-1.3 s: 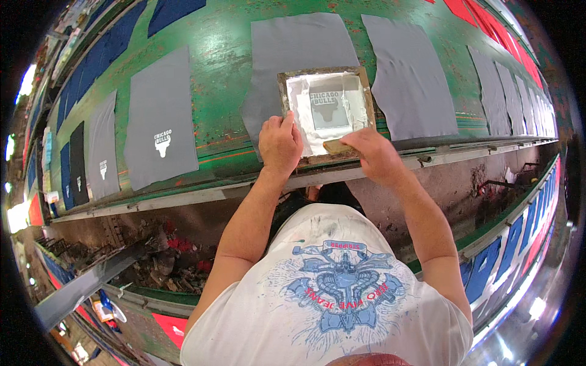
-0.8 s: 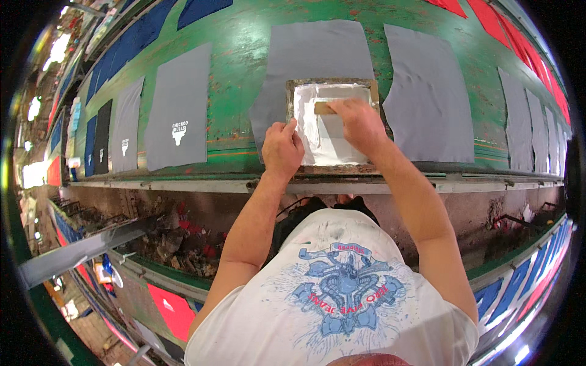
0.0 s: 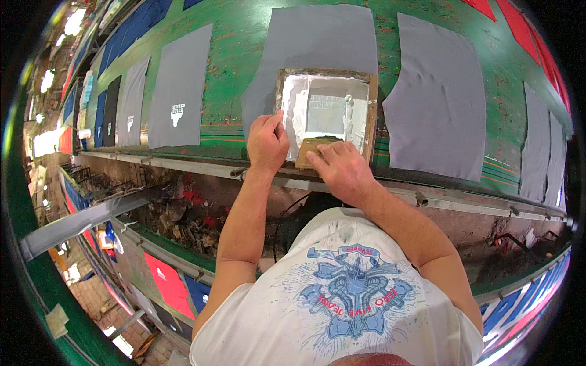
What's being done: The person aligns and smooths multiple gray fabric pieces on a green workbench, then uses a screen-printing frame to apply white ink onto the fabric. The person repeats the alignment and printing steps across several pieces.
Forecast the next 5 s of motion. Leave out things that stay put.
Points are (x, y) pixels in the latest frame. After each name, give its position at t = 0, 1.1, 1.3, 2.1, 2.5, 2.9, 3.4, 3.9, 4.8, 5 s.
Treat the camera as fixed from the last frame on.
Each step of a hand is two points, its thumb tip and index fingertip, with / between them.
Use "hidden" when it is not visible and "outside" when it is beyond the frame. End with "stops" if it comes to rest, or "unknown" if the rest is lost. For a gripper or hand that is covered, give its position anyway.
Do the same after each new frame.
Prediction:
wooden screen-printing frame: (326, 119) (329, 122) (322, 117) (328, 107) (327, 113) (328, 114) (333, 113) (338, 112) (342, 109) (343, 109)
small wooden squeegee: (317, 153) (323, 164) (322, 162) (326, 152) (326, 157) (330, 159) (326, 153) (339, 160) (343, 94) (341, 71)
left hand: (281, 125)/(282, 115) (285, 132)/(277, 120) (279, 130)/(268, 118) (283, 119)/(282, 108) (280, 123)/(278, 115) (283, 124)/(281, 116) (287, 121)/(284, 103) (295, 116)/(297, 101) stops
right hand: (326, 168)/(314, 153) (349, 33)/(350, 34) (404, 70)/(403, 63) (375, 155)/(384, 136) (375, 158)/(386, 143) (379, 161)/(388, 141) (339, 174)/(328, 150) (364, 176)/(345, 152) (362, 109)/(346, 89) (362, 86)/(345, 68)

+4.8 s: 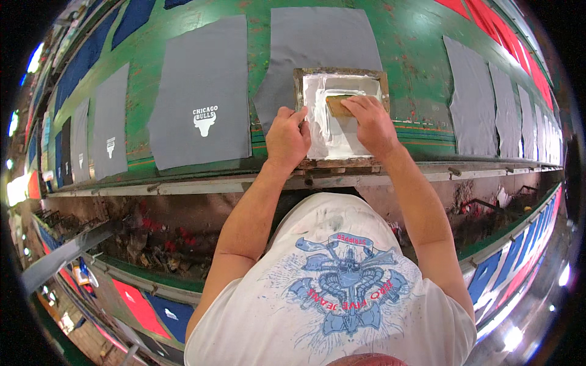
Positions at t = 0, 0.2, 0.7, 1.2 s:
small wooden squeegee: (343, 105) (341, 86) (343, 139) (349, 153)
right hand: (359, 117)/(345, 101) (358, 98)/(343, 83) (349, 153)/(342, 139) (350, 145)/(345, 123)

